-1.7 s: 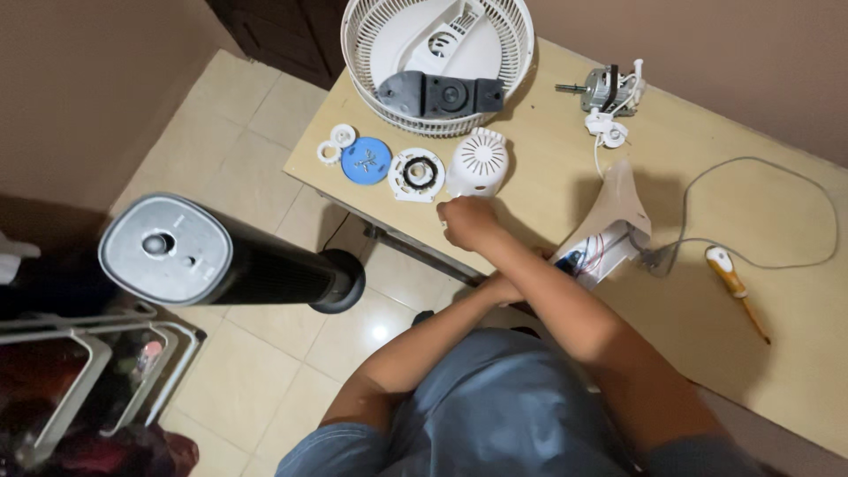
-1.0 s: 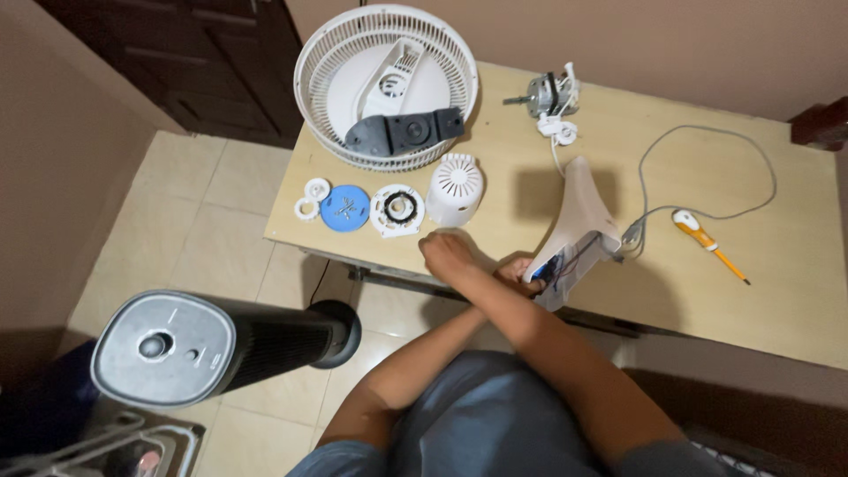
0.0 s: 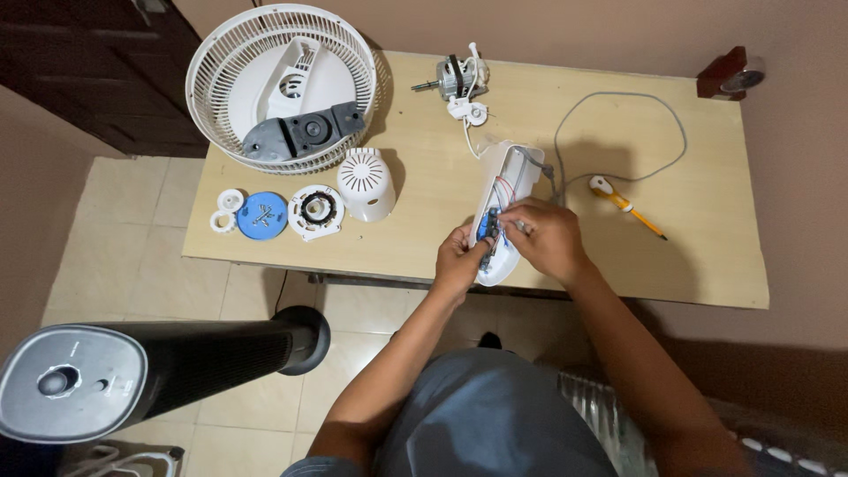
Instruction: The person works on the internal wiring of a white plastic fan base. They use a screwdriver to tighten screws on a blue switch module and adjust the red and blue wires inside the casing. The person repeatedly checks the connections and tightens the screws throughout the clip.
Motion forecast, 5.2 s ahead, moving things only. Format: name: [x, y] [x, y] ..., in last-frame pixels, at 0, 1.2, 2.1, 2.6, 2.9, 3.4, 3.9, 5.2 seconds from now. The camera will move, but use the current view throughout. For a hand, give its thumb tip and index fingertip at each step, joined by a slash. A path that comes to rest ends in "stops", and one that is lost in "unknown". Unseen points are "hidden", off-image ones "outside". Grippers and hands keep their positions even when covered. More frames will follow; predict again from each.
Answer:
right hand: [504, 225]/[504, 217] [502, 213]/[496, 211] [497, 210]/[503, 210] [496, 210]/[501, 209] [497, 211]/[502, 211] [496, 210]/[504, 208] [508, 213]/[502, 202] [618, 204]/[620, 195]

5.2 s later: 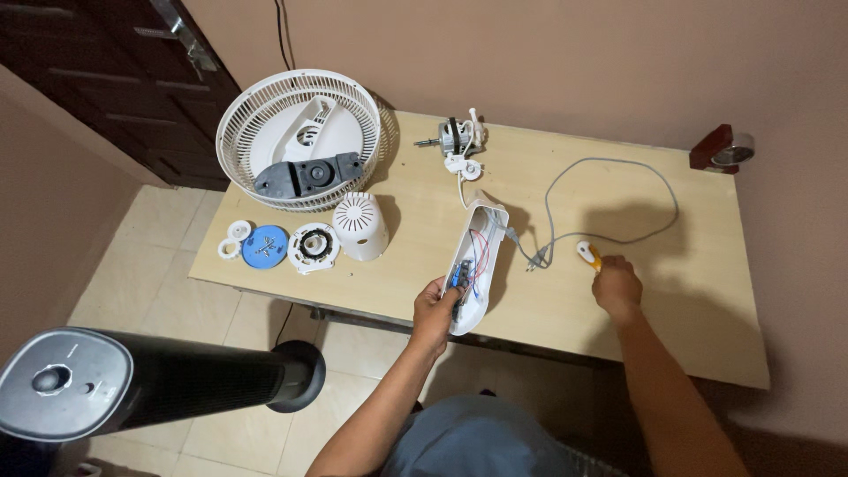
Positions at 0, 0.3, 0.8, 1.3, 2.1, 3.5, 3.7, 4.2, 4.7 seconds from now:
orange and white screwdriver: [596, 262] [631, 266] [595, 249] [512, 249] [493, 246] [478, 251] [477, 248] [472, 246] [471, 239]
right hand: [600, 269]/[603, 260] [625, 266]/[635, 264] [599, 250]/[611, 232] [500, 257]/[516, 240] [483, 255]/[494, 238] [484, 265]/[480, 227] [480, 262]/[494, 210] [469, 253]/[493, 213] [466, 228]/[489, 204]

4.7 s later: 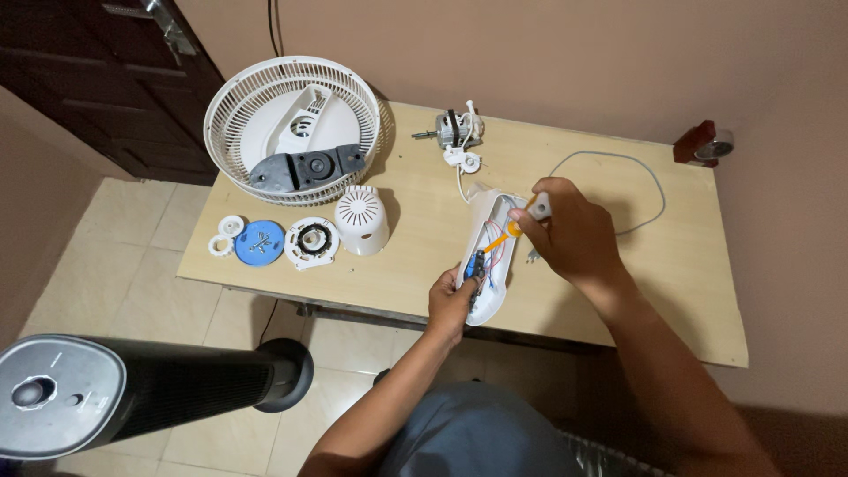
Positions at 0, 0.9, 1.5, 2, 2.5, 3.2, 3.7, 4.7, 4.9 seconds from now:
orange and white screwdriver: [517, 227] [518, 238] [541, 244] [539, 241] [508, 235] [492, 237] [500, 230] [512, 240] [516, 238]
left hand: [478, 278]/[477, 268] [476, 273]/[472, 262] [490, 277]/[485, 265] [490, 275]/[485, 263] [477, 272]/[473, 262] [471, 271]/[466, 258] [469, 271]/[465, 260] [480, 298]/[475, 257] [476, 292]/[477, 261]
right hand: [514, 215]/[537, 191] [529, 240]/[519, 207] [540, 240]/[539, 212] [555, 249]/[533, 222] [525, 243]/[515, 216] [507, 249]/[487, 209] [497, 244]/[508, 214] [532, 244]/[515, 219] [537, 248]/[523, 223]

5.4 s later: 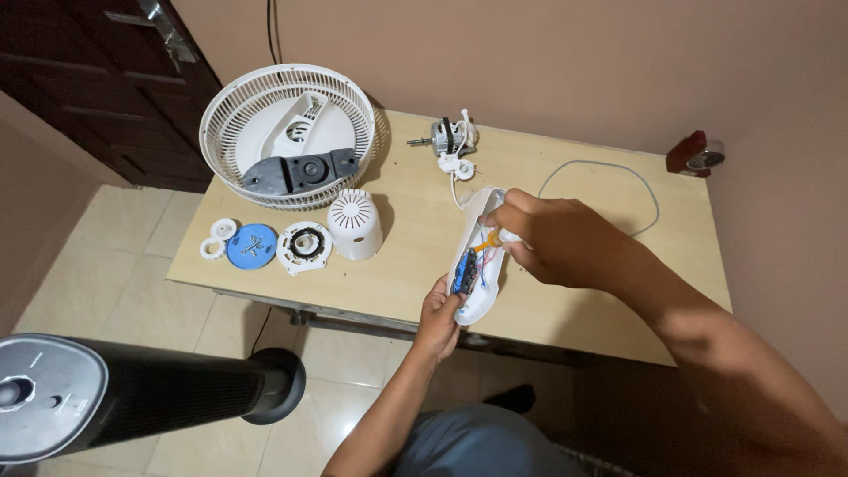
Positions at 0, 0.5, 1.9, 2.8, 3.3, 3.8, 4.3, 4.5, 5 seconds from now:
right hand: [511, 247]/[496, 225] [495, 244]/[521, 221] [536, 251]/[517, 224] [516, 245]/[511, 211] [507, 247]/[503, 214] [511, 246]/[506, 216] [491, 240]/[510, 231] [500, 236]/[506, 213] [503, 242]/[500, 215]

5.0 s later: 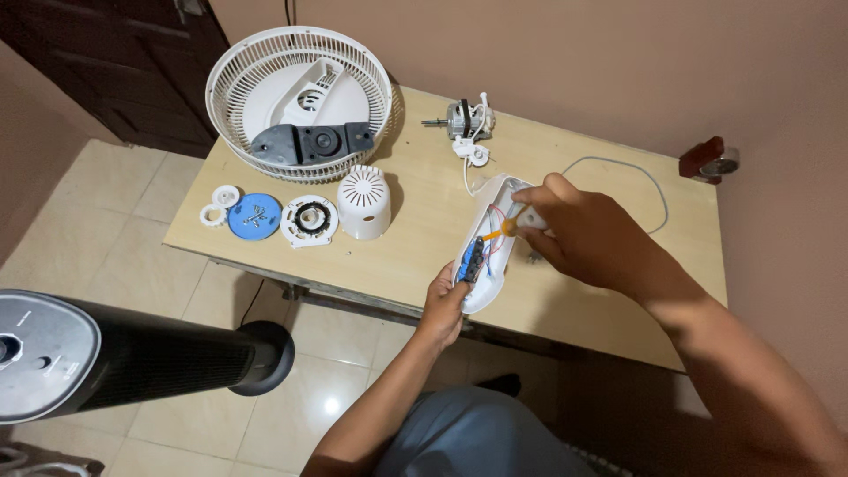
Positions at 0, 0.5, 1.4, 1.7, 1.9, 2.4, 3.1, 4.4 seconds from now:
right hand: [525, 233]/[525, 206] [515, 220]/[539, 191] [527, 228]/[544, 212] [541, 232]/[525, 219] [532, 239]/[528, 221] [525, 229]/[545, 210] [506, 232]/[533, 208] [513, 235]/[516, 207]

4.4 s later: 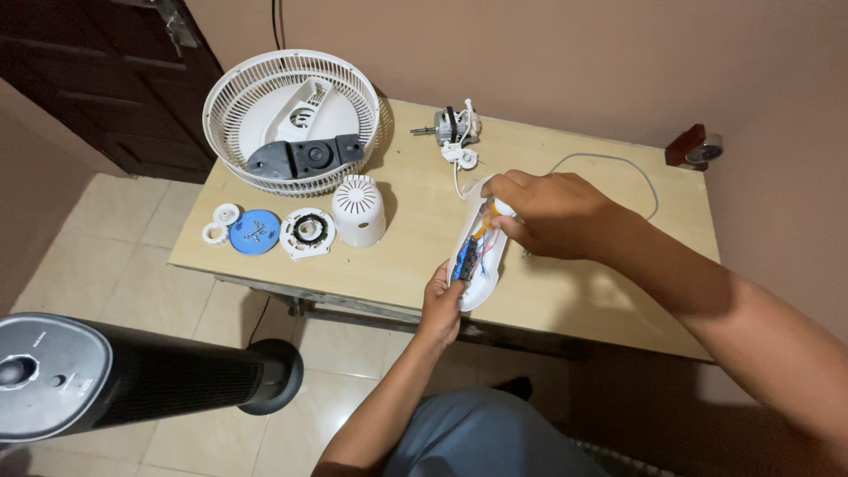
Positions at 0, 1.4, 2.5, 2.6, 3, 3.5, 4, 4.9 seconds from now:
orange and white screwdriver: [492, 215] [492, 217] [521, 336] [507, 333] [496, 335] stops
left hand: [466, 283]/[466, 256] [461, 283]/[461, 256] [450, 282]/[455, 255] [451, 281]/[454, 254] [458, 287]/[437, 253] [456, 293]/[451, 278] [457, 294]/[454, 281] [463, 292]/[445, 268]
right hand: [496, 226]/[497, 199] [482, 212]/[529, 206] [482, 285]/[483, 283] [474, 286]/[474, 285] [467, 294]/[466, 284] [472, 297]/[471, 289] [473, 299]/[475, 291] [479, 301]/[478, 288]

